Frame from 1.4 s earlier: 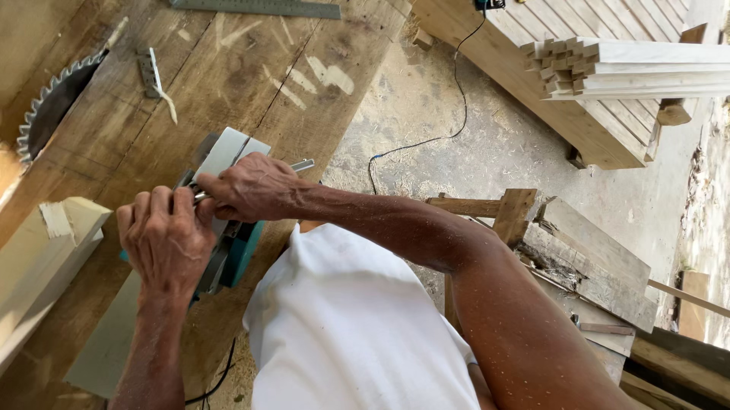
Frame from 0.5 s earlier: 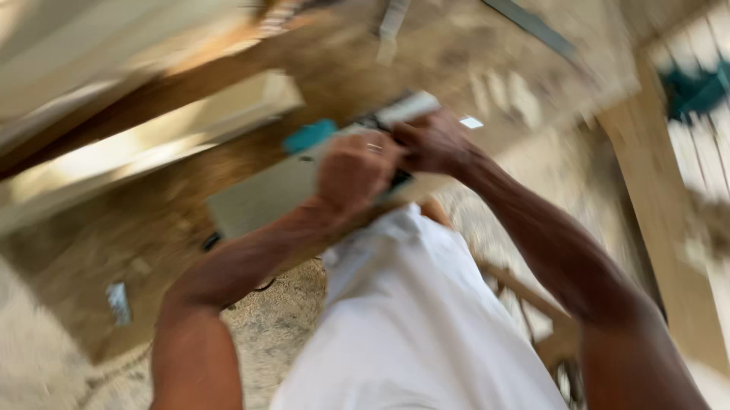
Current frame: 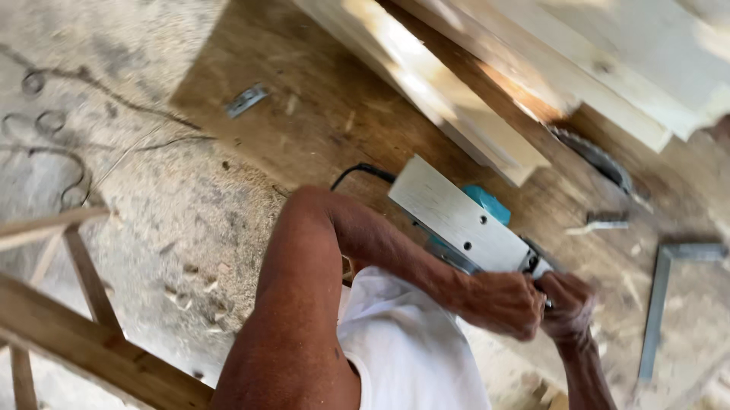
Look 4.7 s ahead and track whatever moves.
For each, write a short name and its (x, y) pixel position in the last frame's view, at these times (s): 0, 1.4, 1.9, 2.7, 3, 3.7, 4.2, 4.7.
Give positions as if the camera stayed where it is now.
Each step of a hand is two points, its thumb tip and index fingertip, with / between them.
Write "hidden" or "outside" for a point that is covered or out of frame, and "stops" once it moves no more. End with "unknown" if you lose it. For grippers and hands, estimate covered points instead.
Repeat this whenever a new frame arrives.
chrome T-handle socket wrench: (549, 302) hidden hidden (352, 326) (344, 348) outside outside outside
left hand: (515, 304)/(511, 300) (383, 345)/(376, 334) (328, 323)/(323, 308) (357, 334)/(342, 321) (339, 361)/(320, 357) outside outside outside

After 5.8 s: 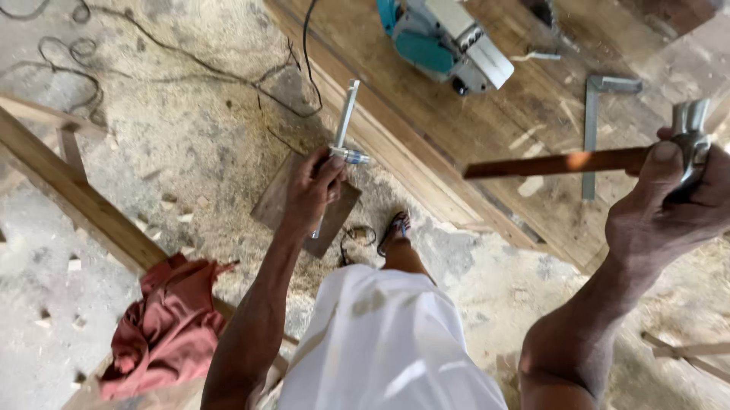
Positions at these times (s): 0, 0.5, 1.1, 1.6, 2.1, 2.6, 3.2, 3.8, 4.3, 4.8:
chrome T-handle socket wrench: (338, 153) (438, 38) (486, 9) (492, 25) (498, 20) (499, 28) (488, 21) (482, 18) (477, 17) (476, 20)
claw hammer with wooden handle: (593, 161) outside outside (641, 77) (582, 44) (552, 13) (568, 8) outside (550, 55) (565, 130)
left hand: (337, 161)/(341, 168) (448, 34)/(442, 53) (502, 4)/(483, 6) (504, 19)/(502, 13) (507, 10)/(499, 0) (500, 7)/(493, 2) (491, 1)/outside (491, 11)/(479, 6) (492, 10)/(479, 10) (490, 16)/(493, 25)
right hand: (658, 150)/(646, 148) outside outside/(710, 75) (619, 67)/(604, 76) (553, 62)/(581, 40) (532, 24)/(560, 0) (538, 15)/outside (563, 4)/outside (536, 55)/(547, 32) (522, 12)/(524, 9)

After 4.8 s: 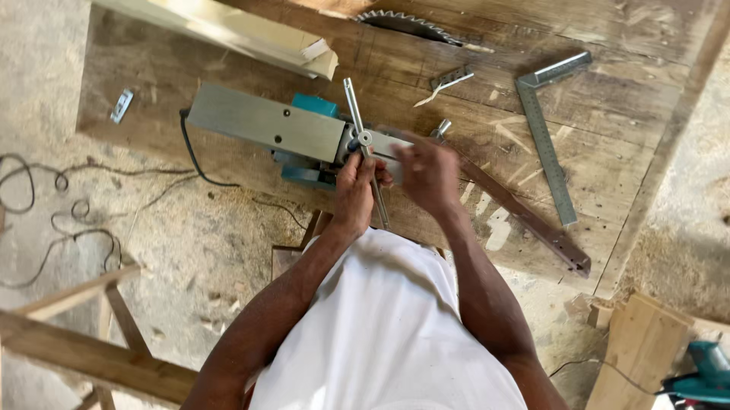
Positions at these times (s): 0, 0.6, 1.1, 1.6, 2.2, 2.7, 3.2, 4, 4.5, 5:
chrome T-handle socket wrench: (365, 140) (375, 134) (481, 189) (450, 184) (461, 197) (461, 197) (481, 179) (375, 134) (376, 147) (375, 132)
left hand: (371, 158)/(380, 154) (343, 158)/(348, 152) (338, 147)/(350, 140) (345, 150)/(348, 147) (352, 164)/(352, 164) (349, 142)/(352, 145) (363, 138)/(363, 132) (353, 137)/(360, 131) (351, 138)/(359, 134) (351, 141)/(368, 134)
right hand: (397, 147)/(399, 135) (368, 129)/(359, 122) (470, 172)/(469, 180) (440, 185)/(453, 183) (354, 182)/(360, 178) (432, 195)/(432, 204) (464, 198)/(470, 194) (367, 137)/(377, 143) (373, 134)/(379, 152) (368, 135)/(367, 133)

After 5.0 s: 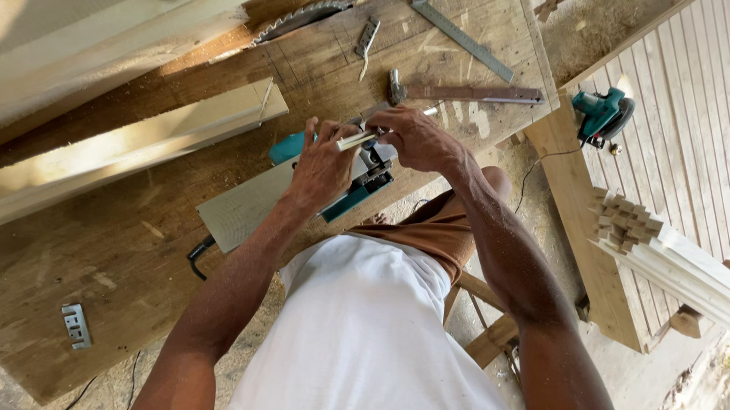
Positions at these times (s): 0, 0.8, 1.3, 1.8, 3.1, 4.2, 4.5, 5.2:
chrome T-handle socket wrench: (379, 131) (451, 145) (460, 182) (459, 182) (419, 156) (429, 161) stops
left hand: (351, 156)/(361, 139) (354, 154)/(353, 157) (368, 153)/(363, 152) (370, 154)/(364, 150) (375, 147)/(366, 147) (366, 154)/(359, 153) (367, 157)/(360, 155) (366, 148)/(364, 145)
right hand: (376, 138)/(370, 137) (455, 142)/(442, 136) (475, 186)/(459, 164) (476, 181)/(460, 166) (435, 175)/(434, 169) (425, 177)/(414, 178) (430, 168)/(425, 168) (366, 158)/(371, 160)

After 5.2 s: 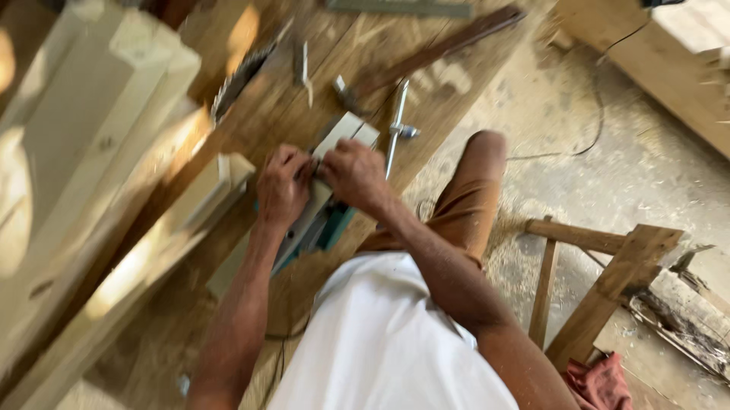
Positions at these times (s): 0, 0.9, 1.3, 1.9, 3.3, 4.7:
right hand: (322, 172)/(330, 170) (323, 180)/(330, 171) (323, 180)/(332, 178) (322, 177)/(330, 175) (319, 185)/(317, 177) (310, 184)/(321, 177)

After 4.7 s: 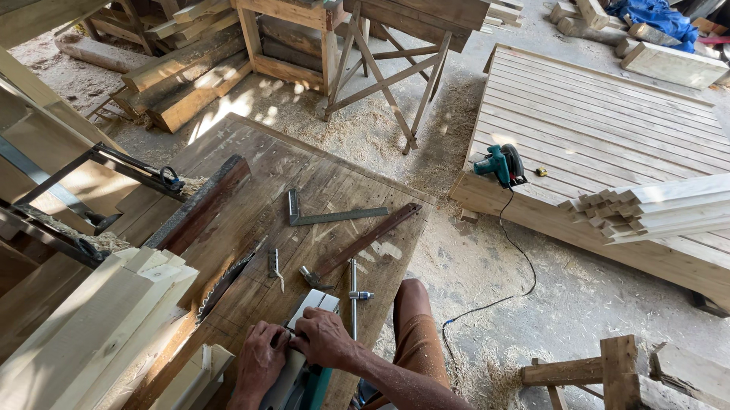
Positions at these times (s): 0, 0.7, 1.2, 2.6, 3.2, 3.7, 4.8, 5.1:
right hand: (293, 345)/(303, 338) (294, 343)/(290, 337) (294, 344)/(289, 338) stops

